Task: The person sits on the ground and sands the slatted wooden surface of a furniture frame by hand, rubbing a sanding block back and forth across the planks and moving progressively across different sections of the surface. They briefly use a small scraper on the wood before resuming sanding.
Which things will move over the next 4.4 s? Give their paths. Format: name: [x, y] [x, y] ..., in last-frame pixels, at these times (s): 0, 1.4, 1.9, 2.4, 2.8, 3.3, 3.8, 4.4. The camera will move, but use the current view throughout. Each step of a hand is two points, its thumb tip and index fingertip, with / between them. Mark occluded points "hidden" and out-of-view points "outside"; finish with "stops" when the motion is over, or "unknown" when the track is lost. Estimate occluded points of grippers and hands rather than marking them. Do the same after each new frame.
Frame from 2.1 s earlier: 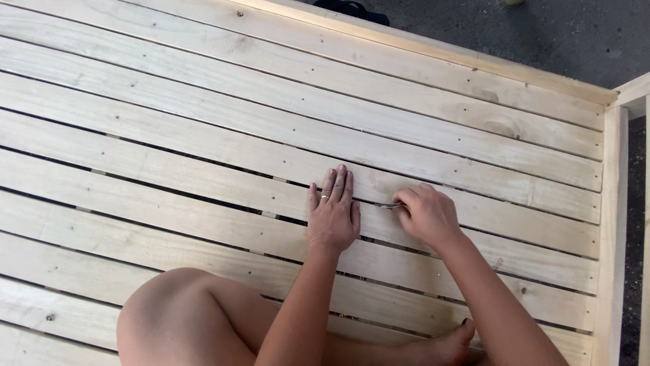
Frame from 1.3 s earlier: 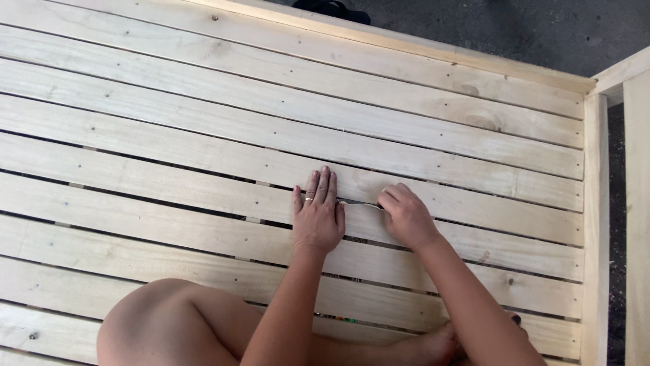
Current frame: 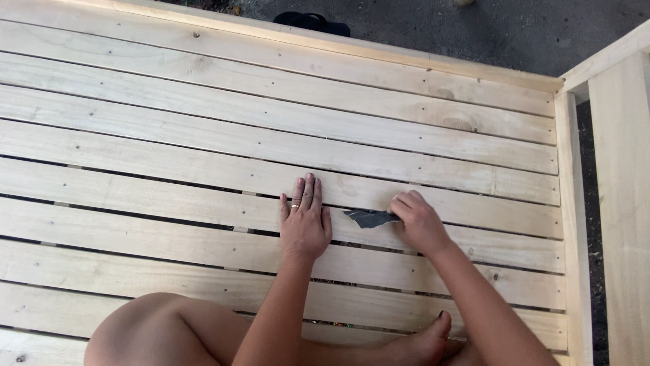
yellow-backed sandpaper sheet: [374, 218] [377, 203] [383, 210] [381, 199] [381, 207] [360, 203] [359, 209] [384, 209]
left hand: [325, 209]/[317, 179] [373, 213]/[354, 186] [374, 221]/[353, 196] [374, 209]/[358, 193] [376, 221]/[368, 212] [350, 216]/[341, 216] [349, 216]/[343, 208] [369, 219]/[362, 212]
right hand: [391, 217]/[385, 211] [394, 217]/[407, 217] [398, 223]/[413, 220] [388, 215]/[393, 211] [384, 223]/[394, 211] [372, 218]/[378, 213] [371, 218]/[373, 209] [390, 222]/[394, 210]

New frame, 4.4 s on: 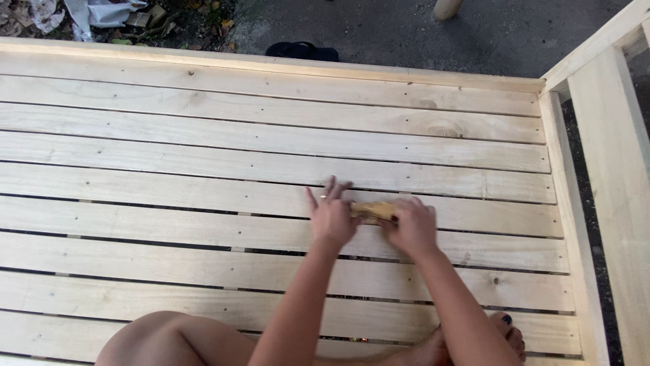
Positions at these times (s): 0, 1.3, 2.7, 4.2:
yellow-backed sandpaper sheet: [374, 210] [355, 214] [424, 213] [321, 211]
left hand: [360, 221]/[353, 215] [344, 222]/[337, 208] [242, 199]/[228, 181] [249, 203]/[219, 183]
right hand: [381, 223]/[383, 211] [364, 223]/[364, 213] [400, 218]/[414, 196] [302, 226]/[302, 204]

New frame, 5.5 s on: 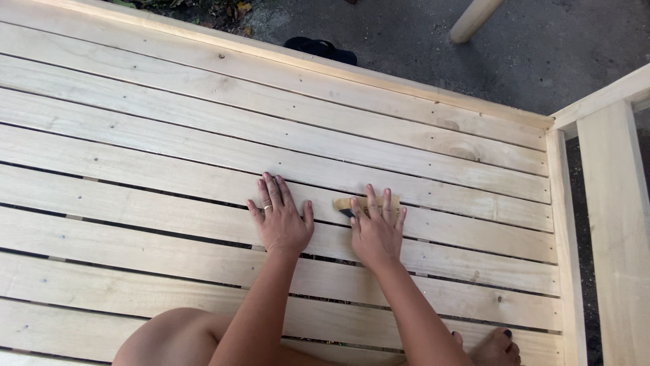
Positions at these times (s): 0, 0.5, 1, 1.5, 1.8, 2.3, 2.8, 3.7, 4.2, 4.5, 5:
yellow-backed sandpaper sheet: [370, 207] [386, 219] [393, 218] [371, 212] [391, 219] [374, 211] [365, 200] [370, 207] [389, 220] [379, 213] [386, 221]
right hand: [359, 229]/[357, 209] [369, 235]/[364, 214] [373, 232]/[366, 214] [363, 228]/[354, 211] [374, 232]/[363, 216] [363, 225]/[356, 208] [359, 220]/[353, 202] [362, 227]/[356, 208] [370, 235]/[361, 217] stops

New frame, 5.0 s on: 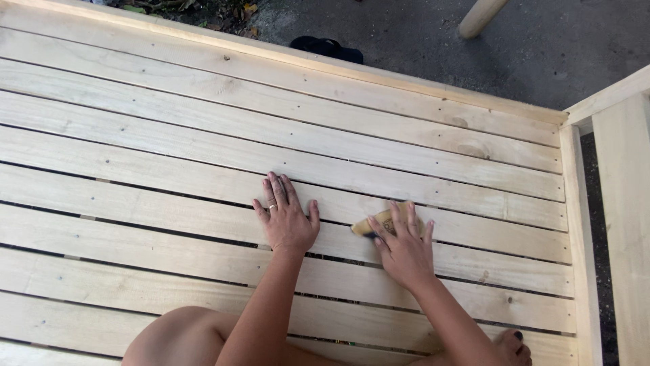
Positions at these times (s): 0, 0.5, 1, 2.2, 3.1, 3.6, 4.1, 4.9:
yellow-backed sandpaper sheet: [389, 222] [372, 204] [378, 212] [372, 210] [365, 210] [452, 227] [476, 251] [428, 200]
left hand: [312, 202]/[281, 177] [311, 205]/[279, 178] [310, 206]/[279, 181] [308, 205]/[276, 179] [296, 200]/[278, 176] [298, 201]/[283, 176] [201, 198]/[166, 185] [198, 185]/[166, 173]
right hand: [369, 233]/[360, 215] [365, 225]/[360, 205] [365, 230]/[363, 208] [359, 223]/[357, 202] [352, 223]/[353, 197] [432, 228]/[445, 203] [450, 245]/[462, 232] [413, 198]/[427, 185]

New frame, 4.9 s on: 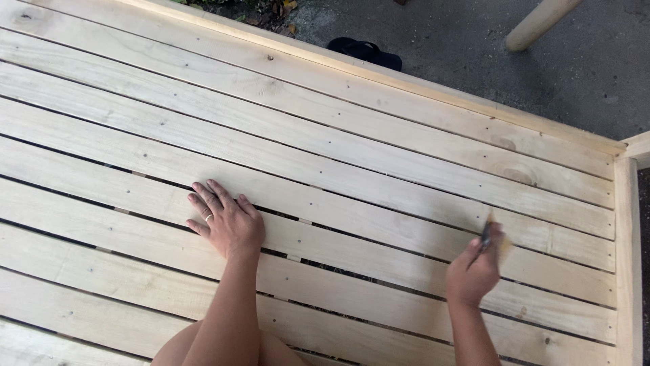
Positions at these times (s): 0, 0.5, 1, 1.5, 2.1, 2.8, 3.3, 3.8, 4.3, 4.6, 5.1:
yellow-backed sandpaper sheet: [492, 240] [346, 160] [289, 160] [412, 126] [249, 128] [264, 144] [285, 166] [167, 112] [326, 161] [334, 170] [199, 129]
left hand: [240, 197]/[207, 181] [241, 191]/[210, 175] [241, 192]/[213, 175] [236, 185]/[209, 170] [235, 180]/[209, 164] [227, 179]/[201, 161] [172, 205]/[134, 191] [173, 196]/[133, 179] [183, 215]/[136, 198] [196, 234]/[147, 221] [197, 227]/[150, 213]
right hand: [474, 236]/[490, 222] [334, 181]/[328, 155] [279, 186]/[267, 164] [394, 156]/[403, 133] [234, 164]/[227, 144] [251, 180]/[243, 156] [277, 209]/[261, 189] [152, 158]/[135, 129] [320, 206]/[301, 182] [320, 213]/[305, 187] [190, 174]/[169, 151]

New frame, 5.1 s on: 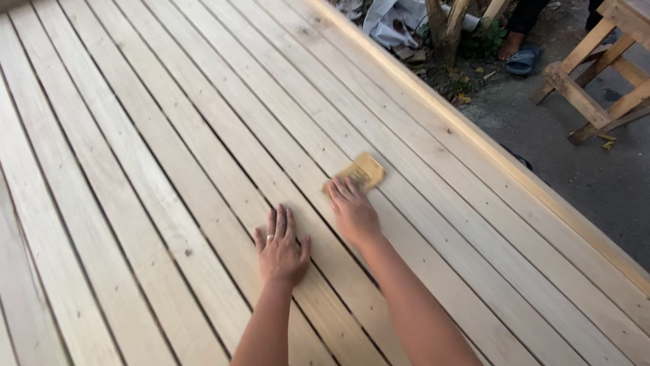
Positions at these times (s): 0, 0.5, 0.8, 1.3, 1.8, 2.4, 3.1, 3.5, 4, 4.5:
yellow-backed sandpaper sheet: [355, 177] [401, 250] [313, 159] [430, 287] [347, 194] [359, 199] [365, 208] [336, 181] [417, 275] [402, 233]
left hand: [308, 239]/[287, 209] [284, 251]/[258, 225] [284, 249]/[258, 224] [287, 249]/[260, 224] [287, 249]/[260, 223] [287, 249]/[260, 222] [286, 250]/[258, 224] stops
right hand: [330, 201]/[327, 179] [375, 288]/[371, 260] [288, 182]/[286, 161] [407, 321]/[401, 292] [327, 225]/[320, 203] [340, 229]/[335, 209] [344, 241]/[339, 218] [314, 208]/[310, 189] [394, 308]/[389, 281] [380, 266]/[376, 240]

